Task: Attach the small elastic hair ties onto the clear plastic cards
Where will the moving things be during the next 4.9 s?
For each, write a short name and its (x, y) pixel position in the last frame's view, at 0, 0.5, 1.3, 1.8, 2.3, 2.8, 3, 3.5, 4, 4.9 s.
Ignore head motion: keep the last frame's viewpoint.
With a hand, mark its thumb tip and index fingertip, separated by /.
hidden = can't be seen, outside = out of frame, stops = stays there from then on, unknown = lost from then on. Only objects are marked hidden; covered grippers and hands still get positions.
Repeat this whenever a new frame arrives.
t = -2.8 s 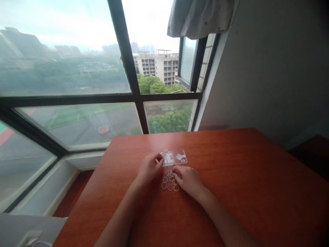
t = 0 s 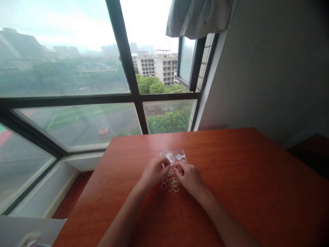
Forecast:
pale green hair tie: (170, 172) (170, 171) (171, 167) (163, 161) hidden hidden hidden hidden hidden hidden
pale green hair tie: (164, 180) (164, 180) (164, 180) (164, 180) (165, 180) (173, 166) (173, 167) (173, 166) (163, 162) hidden
left hand: (168, 167)/(169, 168) (164, 165)/(166, 166) (167, 167)/(169, 169) (162, 162)/(163, 163) (160, 161)/(162, 161) (171, 168)/(172, 169) (170, 169)/(173, 169) (169, 168)/(172, 169) (159, 162)/(161, 163) (158, 159)/(158, 160)
right hand: (175, 169)/(175, 170) (173, 172)/(173, 173) (173, 170)/(173, 172) (171, 174)/(169, 175) (170, 180)/(167, 181) (174, 167)/(173, 169) (175, 167)/(174, 169) (175, 169)/(173, 168) (177, 168)/(174, 168) (180, 178)/(177, 179)

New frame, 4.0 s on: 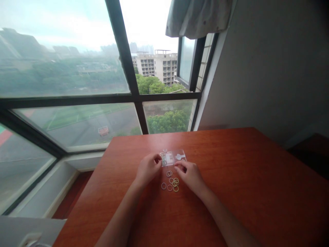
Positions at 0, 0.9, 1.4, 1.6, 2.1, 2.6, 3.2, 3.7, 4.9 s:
yellow hair tie: (176, 180) (176, 180) (176, 181) (176, 181) (176, 170) (174, 165) (166, 159) hidden hidden
yellow hair tie: (174, 183) (174, 183) (174, 183) (174, 183) (174, 183) (174, 183) (174, 183) (174, 183) (175, 176)
left hand: (159, 162)/(161, 163) (158, 159)/(158, 159) (158, 159)/(159, 160) (158, 159)/(160, 160) (163, 160)/(164, 161) (173, 167)/(174, 168) (165, 159)/(166, 161) (163, 154)/(164, 154) (165, 159)/(166, 159)
right hand: (177, 168)/(174, 168) (180, 178)/(177, 179) (180, 180)/(177, 181) (181, 180)/(178, 181) (177, 168)/(178, 169) (177, 165)/(178, 167) (178, 166)/(178, 167) (179, 170)/(177, 171) (177, 176)/(177, 177)

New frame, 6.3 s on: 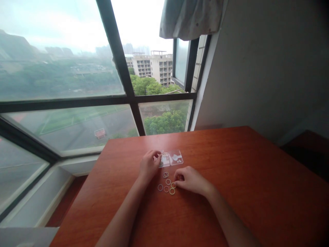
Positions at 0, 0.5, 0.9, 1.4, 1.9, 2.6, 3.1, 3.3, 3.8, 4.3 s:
yellow hair tie: (173, 185) (173, 186) (174, 187) (174, 179) (174, 166) (163, 155) hidden hidden hidden hidden
yellow hair tie: (172, 191) (172, 191) (172, 191) (172, 191) (172, 191) (172, 191) (172, 191) (172, 191) (173, 193) (174, 169)
left hand: (160, 156)/(161, 156) (158, 157)/(159, 157) (158, 158)/(160, 158) (159, 160)/(161, 159) (171, 168)/(172, 170) (162, 156)/(162, 158) (158, 157)/(160, 156) (157, 157)/(159, 156) (157, 159)/(160, 157) (165, 161)/(167, 162)
right hand: (177, 183)/(176, 183) (176, 185)/(176, 184) (178, 185)/(176, 186) (177, 177)/(176, 179) (176, 166)/(177, 167) (176, 169)/(175, 170) (178, 179)/(175, 180) (176, 190)/(175, 188) (177, 189)/(176, 191) (176, 168)/(176, 170)

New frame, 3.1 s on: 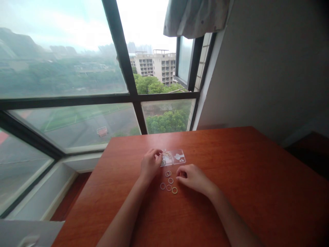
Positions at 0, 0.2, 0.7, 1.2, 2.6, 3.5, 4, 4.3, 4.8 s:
yellow hair tie: (175, 190) (175, 190) (175, 191) (177, 168) hidden hidden hidden hidden hidden
pale pink hair tie: (168, 174) (168, 174) (168, 174) (168, 174) (168, 174) (175, 173) (176, 165) (173, 162) hidden
left hand: (161, 155)/(163, 154) (160, 156)/(161, 155) (160, 157)/(163, 156) (168, 160)/(170, 161) (161, 154)/(162, 154) (163, 158)/(165, 158) (175, 166)/(175, 167) (170, 163)/(171, 165) (163, 154)/(164, 154)
right hand: (180, 178)/(178, 179) (178, 188)/(177, 187) (179, 188)/(179, 190) (179, 167)/(179, 169) (173, 170)/(173, 171) (178, 172)/(177, 174) (180, 164)/(179, 165) (179, 165)/(178, 166) (177, 170)/(176, 171)

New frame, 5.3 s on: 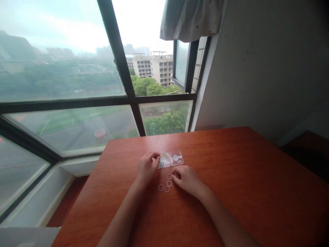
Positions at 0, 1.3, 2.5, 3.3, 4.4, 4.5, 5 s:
pale pink hair tie: (170, 177) (170, 178) (164, 160) hidden hidden hidden hidden
pink hair tie: (161, 187) (161, 187) (161, 187) (161, 187) (172, 167) (172, 167) (164, 160)
left hand: (159, 158)/(160, 158) (159, 160)/(161, 160) (163, 161)/(164, 162) (157, 159)/(158, 160) (170, 168)/(172, 169) (169, 168)/(171, 169) (162, 161)/(164, 162)
right hand: (174, 176)/(173, 178) (173, 177)/(173, 178) (175, 169)/(173, 170) (163, 188)/(163, 188) (174, 167)/(174, 168) (174, 167)/(174, 168) (173, 181)/(172, 182)

